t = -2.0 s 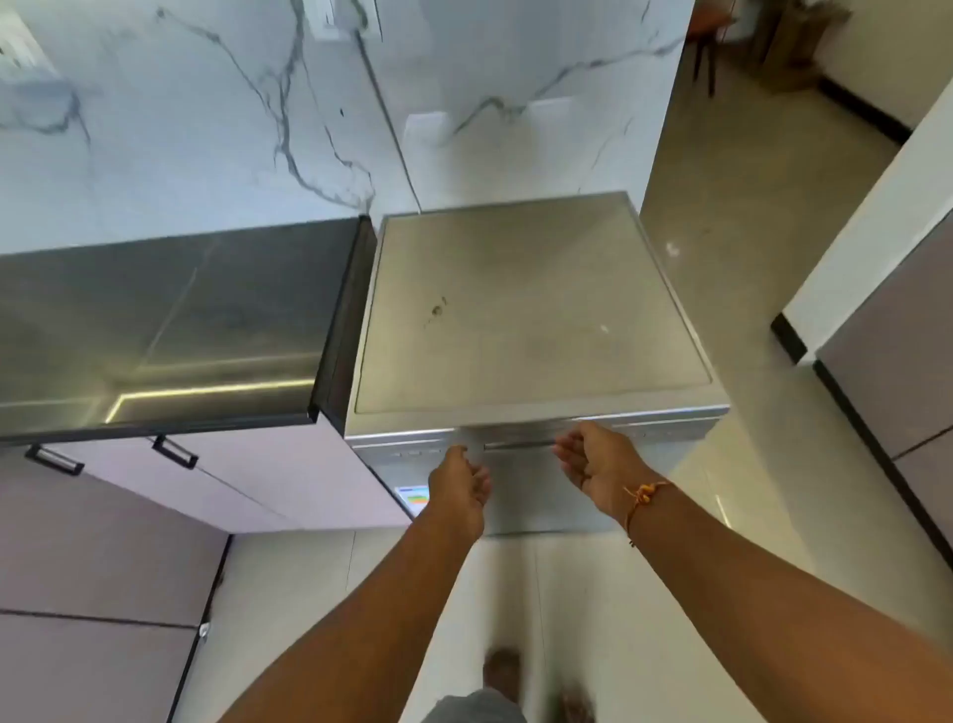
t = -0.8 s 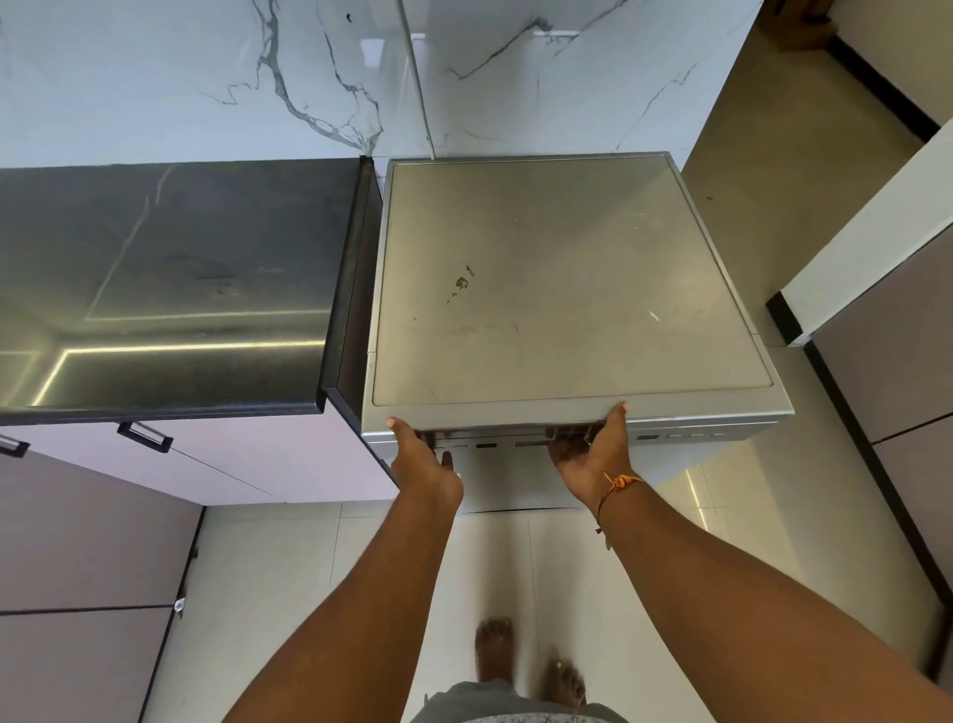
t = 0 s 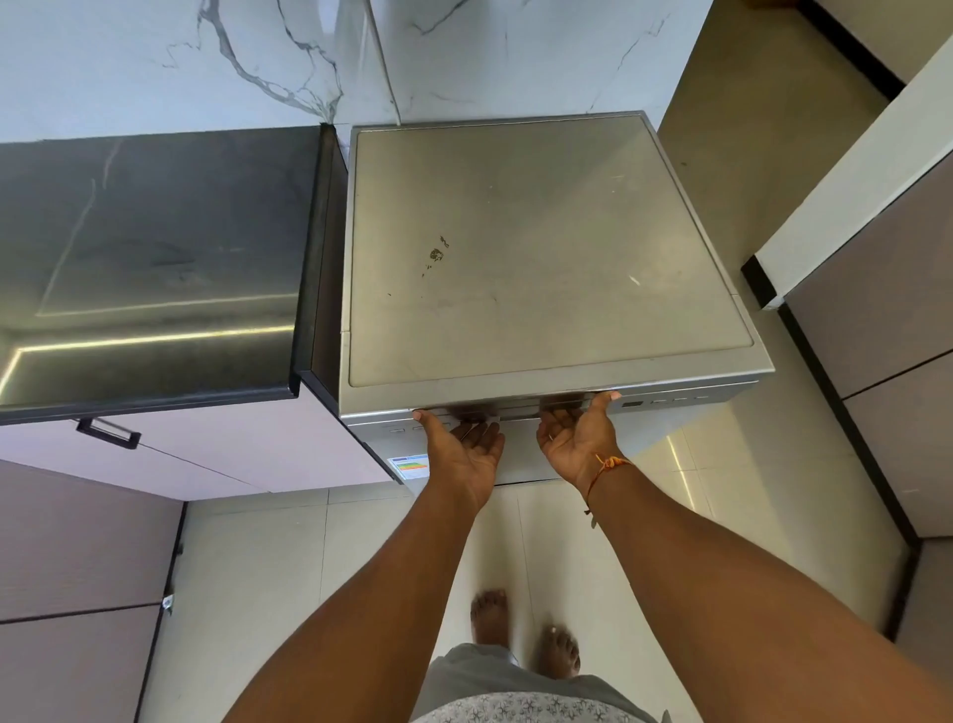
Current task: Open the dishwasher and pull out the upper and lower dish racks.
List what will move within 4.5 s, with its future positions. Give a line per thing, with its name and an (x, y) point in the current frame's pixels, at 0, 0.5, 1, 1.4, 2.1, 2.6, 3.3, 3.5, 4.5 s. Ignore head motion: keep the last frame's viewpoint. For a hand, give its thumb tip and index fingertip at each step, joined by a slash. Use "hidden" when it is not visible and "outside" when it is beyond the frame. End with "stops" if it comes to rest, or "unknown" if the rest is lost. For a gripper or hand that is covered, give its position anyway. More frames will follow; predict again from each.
stainless steel dishwasher door: (521, 444) (528, 451) (546, 459) (544, 479) (541, 559) (536, 579) (530, 572) (528, 618) (528, 618)
left hand: (423, 407)/(481, 415) (434, 412)/(472, 424) (528, 449)/(509, 434) (525, 503)/(509, 477) outside/(522, 669) outside (530, 713)/outside (509, 651)/(517, 670) (506, 451)/(503, 428)
right hand: (606, 387)/(555, 396) (595, 388)/(552, 406) (570, 440)/(594, 418) (566, 501)/(580, 463) (594, 714)/(594, 664) outside (553, 719)/outside (553, 647)/(556, 668) (531, 457)/(532, 428)

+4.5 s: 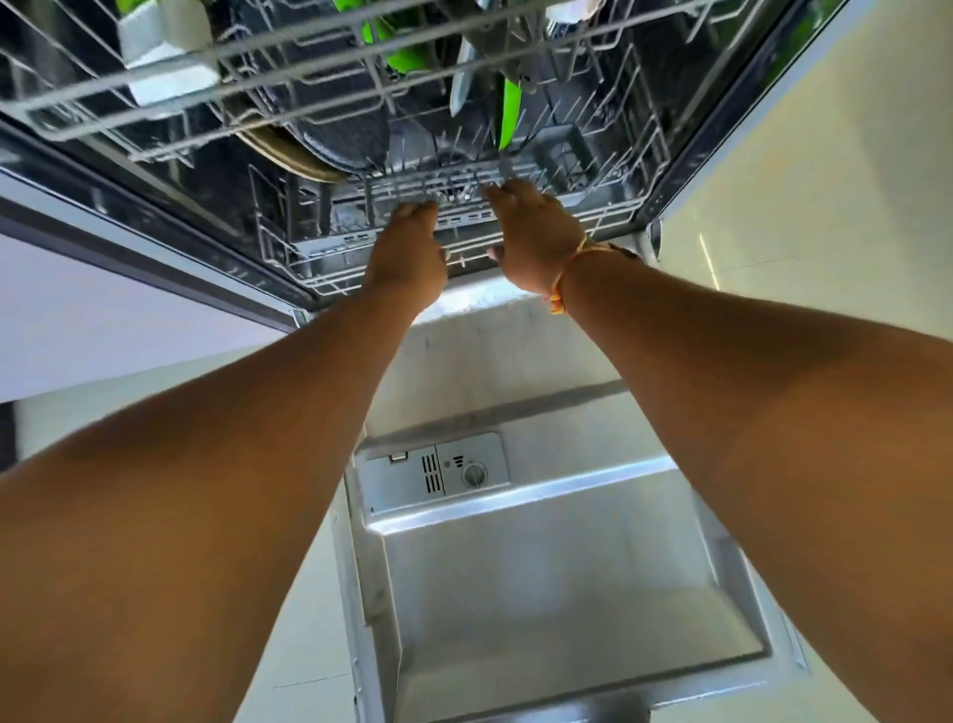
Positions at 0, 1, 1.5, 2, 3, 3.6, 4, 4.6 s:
wire dish rack with plates: (462, 171) (487, 301) (502, 351) (508, 387) (487, 462) stops
left hand: (438, 241)/(427, 192) (477, 458)/(484, 449) (496, 557)/(504, 542) (506, 597)/(516, 587) outside unknown
right hand: (493, 246)/(490, 184) (562, 439)/(548, 438) (585, 541)/(573, 540) (580, 580)/(584, 576) outside unknown

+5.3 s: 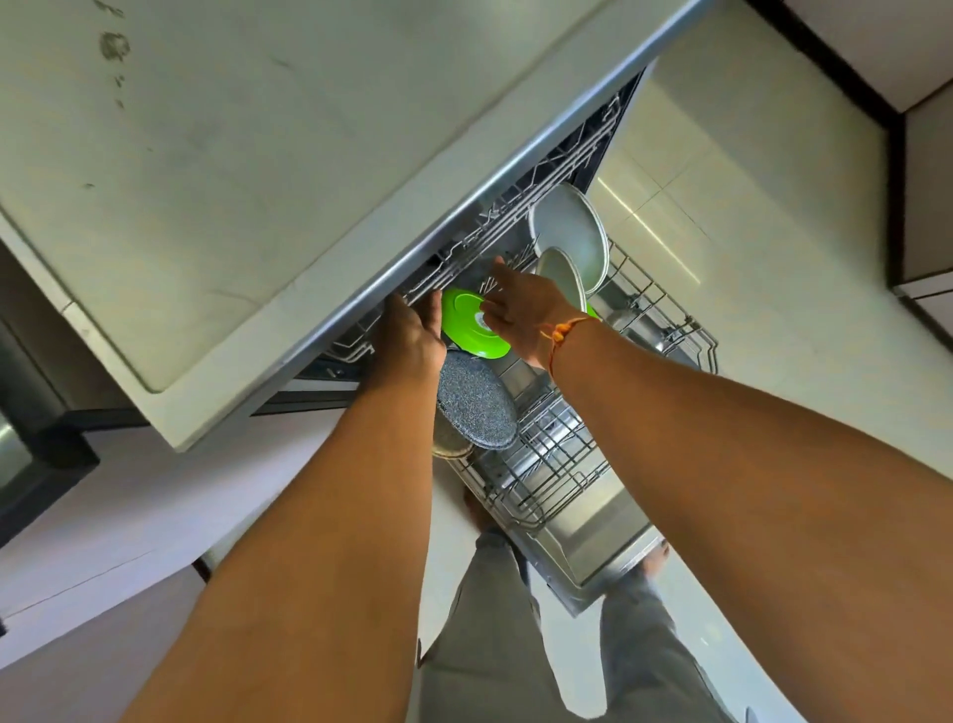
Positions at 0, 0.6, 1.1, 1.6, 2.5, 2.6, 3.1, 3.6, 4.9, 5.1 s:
wire dish rack with cups and bowls: (469, 246) (483, 243) (485, 260) (520, 288) (548, 326) (558, 332) (579, 364) (613, 391) stops
left hand: (404, 286)/(417, 280) (429, 318)/(442, 314) (451, 359)/(467, 361) (529, 435)/(542, 434) (579, 489)/(601, 488) (588, 500)/(609, 499) (613, 547)/(632, 544) (655, 554)/(623, 527) (633, 662)/(546, 596) outside/(354, 705)
right hand: (491, 261)/(486, 285) (500, 234)/(499, 259) (529, 293)/(528, 299) (599, 364)/(597, 363) (647, 416)/(642, 414) (656, 423)/(653, 421) (683, 475)/(683, 476) (681, 515)/(666, 470) (687, 634)/(673, 513) outside/(555, 580)

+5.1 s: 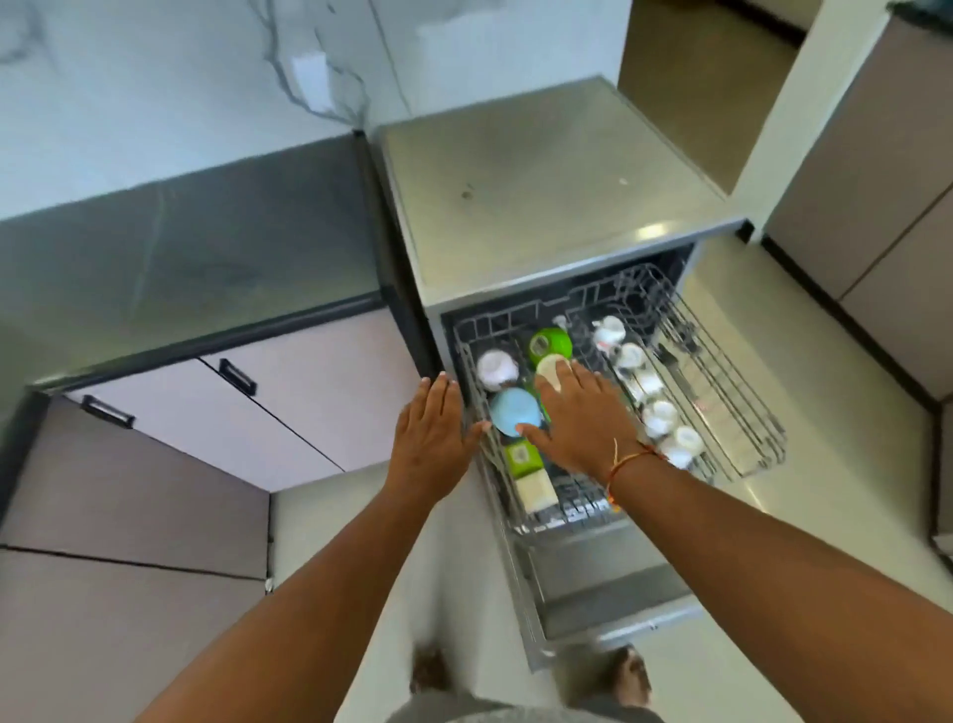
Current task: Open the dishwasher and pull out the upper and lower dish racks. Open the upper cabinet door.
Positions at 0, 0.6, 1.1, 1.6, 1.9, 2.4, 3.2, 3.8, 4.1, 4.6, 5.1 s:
left hand: (482, 419)/(450, 381) outside outside outside outside outside outside outside outside outside outside
right hand: (522, 426)/(542, 375) outside outside outside outside outside outside outside outside outside (264, 5)/outside

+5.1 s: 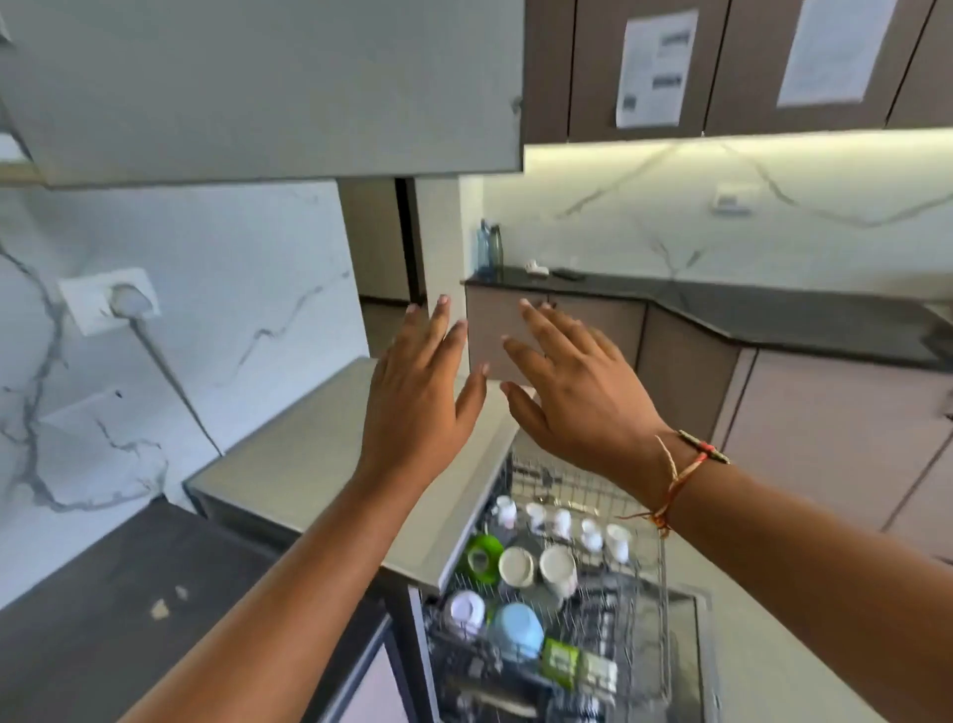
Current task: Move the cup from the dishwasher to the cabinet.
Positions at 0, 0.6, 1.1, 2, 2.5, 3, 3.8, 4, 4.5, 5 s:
mug with black diamond pattern: (517, 568) (517, 568) (517, 568) (526, 555) (563, 550) (433, 537) outside outside outside outside
mug with red flower pattern: (558, 569) (558, 569) (558, 569) (560, 560) (631, 543) (518, 460) outside outside outside outside
left hand: (483, 368)/(462, 319) (601, 616)/(570, 588) (555, 600)/(526, 563) (535, 574)/(516, 542) (590, 565)/(540, 528) (488, 537)/(417, 492) unknown
right hand: (506, 382)/(508, 339) (648, 595)/(647, 573) (597, 585)/(598, 561) (560, 584)/(561, 540) (624, 565)/(633, 518) (518, 507)/(521, 414) outside outside outside outside

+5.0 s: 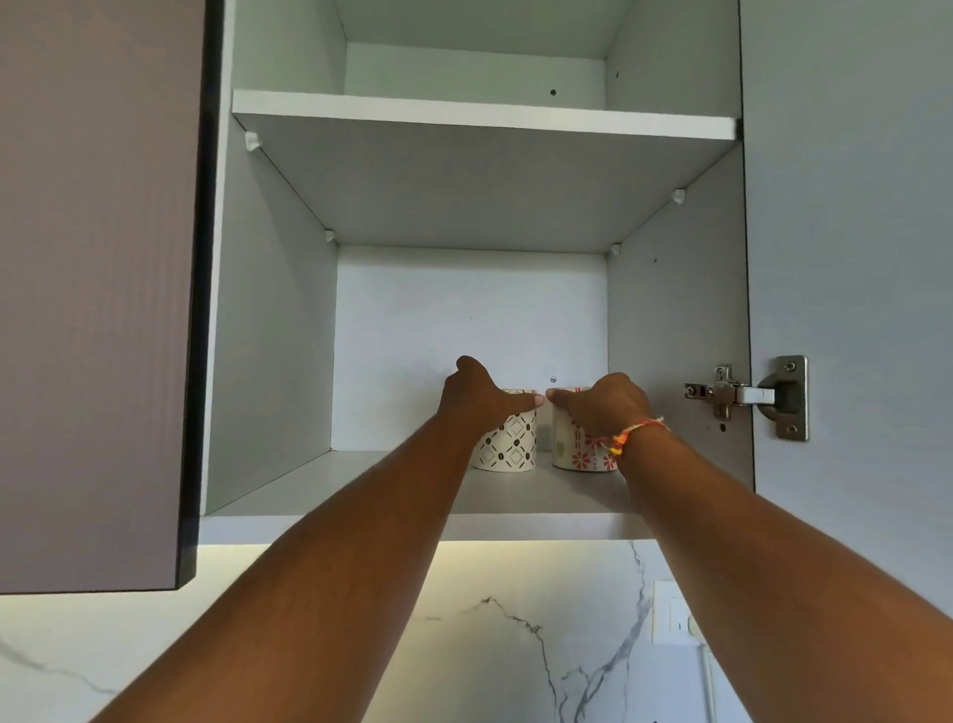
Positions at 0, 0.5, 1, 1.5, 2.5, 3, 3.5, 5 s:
mug with black diamond pattern: (505, 431) (506, 428) (516, 425) (528, 419) (524, 415) (524, 415) hidden hidden
left hand: (543, 396)/(474, 377) (527, 440)/(472, 405) (509, 458)/(515, 428) (542, 458)/(532, 443) outside/(580, 552) unknown
right hand: (549, 389)/(590, 401) (561, 428)/(615, 401) (570, 436)/(568, 429) (575, 459)/(570, 445) (603, 616)/(640, 523) unknown

